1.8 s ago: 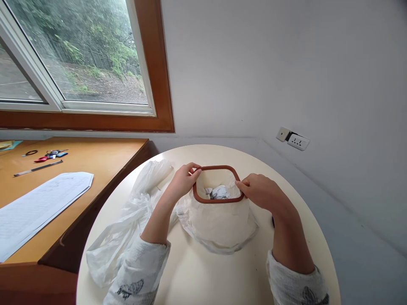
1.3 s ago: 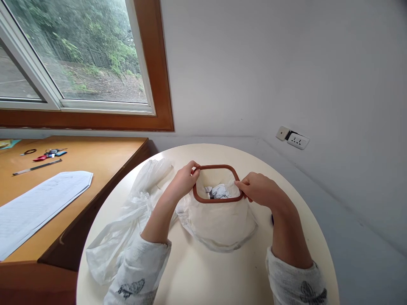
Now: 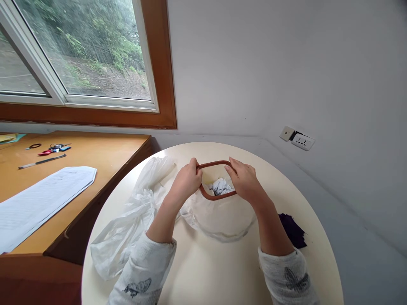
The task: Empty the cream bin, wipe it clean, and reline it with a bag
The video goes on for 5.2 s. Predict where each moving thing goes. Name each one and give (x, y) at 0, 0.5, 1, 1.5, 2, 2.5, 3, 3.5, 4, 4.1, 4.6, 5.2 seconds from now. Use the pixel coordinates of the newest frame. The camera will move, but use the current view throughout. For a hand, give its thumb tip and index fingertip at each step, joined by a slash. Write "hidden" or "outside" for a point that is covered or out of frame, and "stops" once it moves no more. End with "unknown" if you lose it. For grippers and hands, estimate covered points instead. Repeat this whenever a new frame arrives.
brown bin rim ring: (218, 180) (215, 173) (208, 169) (198, 158) (188, 152) stops
cream plastic bin: (218, 202) (214, 194) (207, 188) (199, 176) (190, 170) stops
white liner bag with paper trash: (219, 212) (212, 203) (204, 197) (199, 185) (195, 178) (191, 178) stops
purple cloth: (293, 230) (293, 230) (293, 230) (293, 230) (293, 230) (255, 234) (213, 230) (208, 219) (210, 215) (212, 215) (214, 220) (213, 220)
left hand: (198, 170)/(200, 172) (192, 170)/(194, 166) (187, 171)/(194, 163) (193, 171)/(188, 174) (186, 165)/(180, 159) (225, 203)/(221, 189) (216, 217)/(214, 214) (209, 206)/(209, 206) (210, 209)/(212, 208) (211, 210)/(210, 208) (213, 212)/(213, 204) (211, 213)/(208, 209)
right hand: (230, 166)/(227, 158) (215, 190)/(217, 193) (214, 187)/(215, 190) (216, 178)/(213, 162) (280, 207)/(278, 213) (257, 234)/(254, 229) (222, 212)/(216, 212) (219, 209)/(218, 203) (216, 216)/(212, 206) (218, 214)/(212, 209) (221, 214)/(214, 212) (221, 208)/(220, 210)

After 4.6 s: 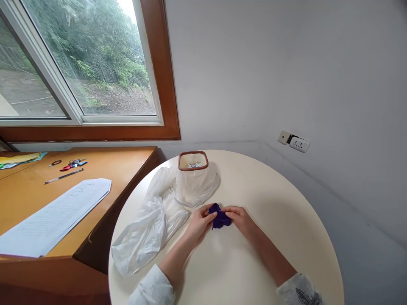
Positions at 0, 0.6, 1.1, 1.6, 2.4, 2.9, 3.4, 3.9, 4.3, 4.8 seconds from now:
left hand: (218, 212)/(218, 205) (217, 213)/(214, 210) (215, 211)/(213, 214) (214, 209)/(211, 210) (212, 208)/(213, 210) (208, 208)/(208, 209) (207, 207)/(209, 205) (204, 205)/(204, 202) (206, 204)/(205, 203) (204, 206)/(204, 208)
right hand: (225, 214)/(220, 212) (225, 208)/(225, 210) (229, 203)/(229, 204) (232, 201)/(230, 200) (235, 202)/(230, 204) (236, 207)/(237, 210) (238, 203)/(236, 204) (237, 205)/(239, 207) (238, 202)/(241, 203) (234, 207)/(236, 207)

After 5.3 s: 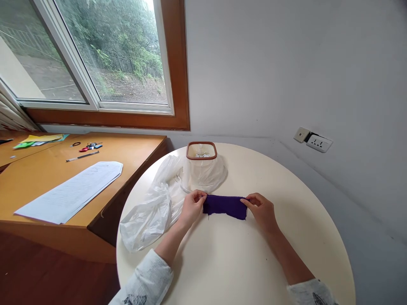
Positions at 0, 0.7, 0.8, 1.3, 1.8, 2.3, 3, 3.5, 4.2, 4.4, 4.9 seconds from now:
purple cloth: (225, 206) (226, 201) (225, 200) (233, 207) (238, 210) (231, 211) (232, 217) (217, 209) (199, 201) stops
left hand: (208, 196)/(208, 197) (206, 195)/(208, 195) (206, 195)/(207, 195) (208, 198)/(206, 196) (223, 221)/(230, 223) (220, 207)/(224, 208) (222, 215)/(227, 218) (224, 222)/(226, 213) (214, 212)/(206, 199) (213, 211)/(206, 198) (228, 230)/(231, 208)
right hand: (241, 199)/(246, 201) (246, 199)/(243, 195) (245, 200)/(243, 199) (246, 196)/(247, 196) (252, 198)/(252, 201) (232, 198)/(231, 201) (243, 203)/(244, 209) (243, 205)/(241, 209) (242, 207)/(242, 209) (243, 210)/(244, 211) (247, 213)/(255, 221)

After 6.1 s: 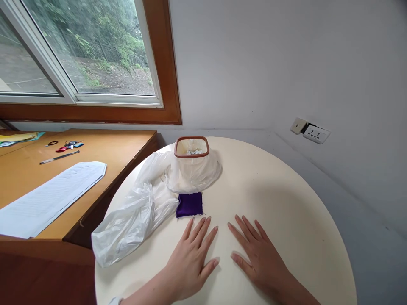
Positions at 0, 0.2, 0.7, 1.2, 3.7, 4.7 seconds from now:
brown bin rim ring: (191, 147) (191, 147) (191, 147) (191, 147) (217, 185) (214, 178)
cream plastic bin: (193, 164) (193, 164) (193, 164) (193, 164) (218, 201) hidden
white liner bag with paper trash: (195, 172) (195, 172) (195, 172) (195, 172) (222, 212) hidden
left hand: (216, 261)/(219, 228) (216, 261)/(220, 228) (214, 246)/(219, 230) (190, 187)/(192, 194) (216, 226)/(195, 176) unknown

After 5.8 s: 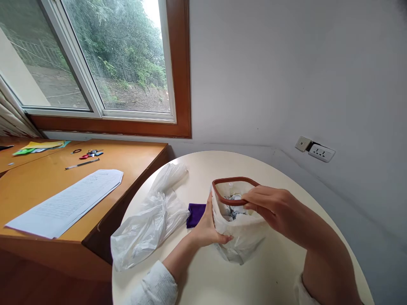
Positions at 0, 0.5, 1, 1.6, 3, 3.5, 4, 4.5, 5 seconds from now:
brown bin rim ring: hidden (270, 188) (325, 254) outside stops
cream plastic bin: (237, 219) (239, 219) (240, 221) (247, 237) stops
white liner bag with paper trash: (239, 230) (241, 229) (238, 228) (230, 225) (253, 191) (254, 184) (254, 172) (246, 178) (247, 186)
left hand: (234, 241)/(214, 189) (232, 240)/(213, 189) (220, 219)/(211, 187) (197, 192)/(201, 186) (186, 175)/(183, 168) (168, 145)/(175, 144) (191, 164)/(194, 151) (214, 155)/(210, 145) (254, 170)/(247, 165)
right hand: (250, 203)/(249, 215) (279, 204)/(273, 206) (302, 248)/(295, 254) (282, 221)/(284, 233) (331, 188)/(319, 182) (360, 213)/(318, 182) (333, 143)/(329, 149) (295, 129)/(303, 148) (289, 120)/(298, 139)

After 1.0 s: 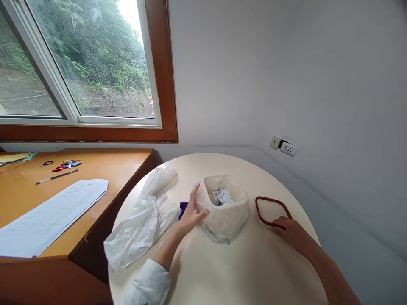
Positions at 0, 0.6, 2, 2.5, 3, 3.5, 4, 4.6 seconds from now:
brown bin rim ring: (274, 213) (308, 235) stops
cream plastic bin: (223, 206) (229, 217) stops
white liner bag with paper trash: (223, 214) (217, 216) (232, 181) (231, 174) (230, 166) (226, 171) (226, 177) (230, 182)
left hand: (208, 208)/(199, 184) (187, 191)/(190, 185) (177, 173)/(174, 168) (159, 149)/(166, 148) (181, 163)/(183, 153) (199, 155)/(196, 147) (230, 164)/(225, 160) (226, 135)/(225, 141)
right hand: (274, 224)/(270, 231) (258, 205)/(261, 215) (284, 173)/(279, 170) (295, 185)/(274, 169) (281, 141)/(280, 145) (258, 132)/(264, 145) (252, 126)/(260, 139) (227, 138)/(227, 142)

